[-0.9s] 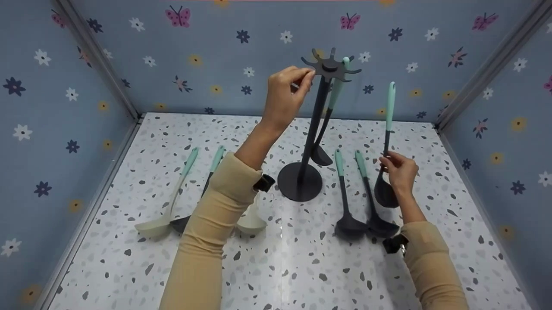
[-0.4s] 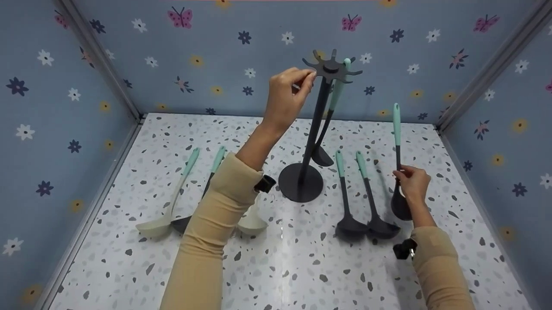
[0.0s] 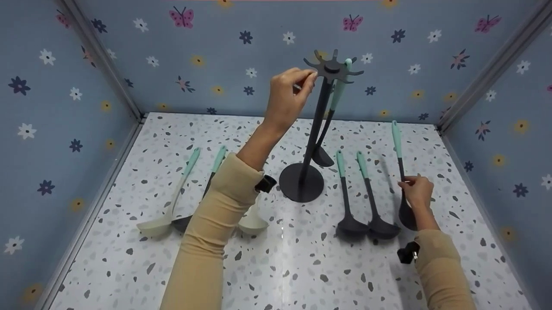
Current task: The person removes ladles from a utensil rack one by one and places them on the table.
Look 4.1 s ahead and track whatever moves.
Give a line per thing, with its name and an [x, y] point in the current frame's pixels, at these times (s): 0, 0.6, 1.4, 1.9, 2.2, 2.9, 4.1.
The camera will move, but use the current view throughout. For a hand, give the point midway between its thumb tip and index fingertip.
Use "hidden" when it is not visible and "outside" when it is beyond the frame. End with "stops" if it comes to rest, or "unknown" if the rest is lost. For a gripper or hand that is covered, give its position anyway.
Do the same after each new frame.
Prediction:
black ladle with mint handle: [402, 176] [399, 190] [398, 196] stops
right hand: [395, 175] [393, 189] [392, 196] [392, 189] [382, 175] [354, 143] [317, 125]

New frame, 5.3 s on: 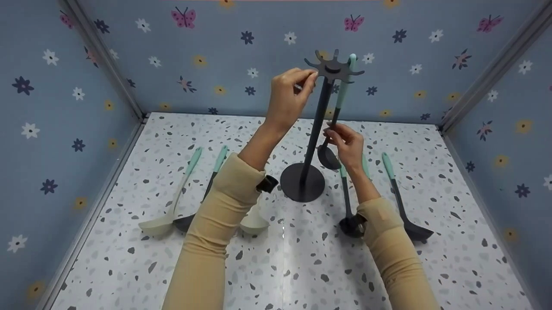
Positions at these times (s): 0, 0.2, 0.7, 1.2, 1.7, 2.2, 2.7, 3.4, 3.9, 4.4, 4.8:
black ladle with mint handle: [336, 115] [341, 113] [360, 115] [395, 128] [419, 147] [429, 167] [431, 182] [427, 192] [427, 195] stops
right hand: [322, 124] [327, 122] [347, 124] [384, 133] [410, 148] [422, 166] [423, 182] [421, 193] [420, 197] unknown

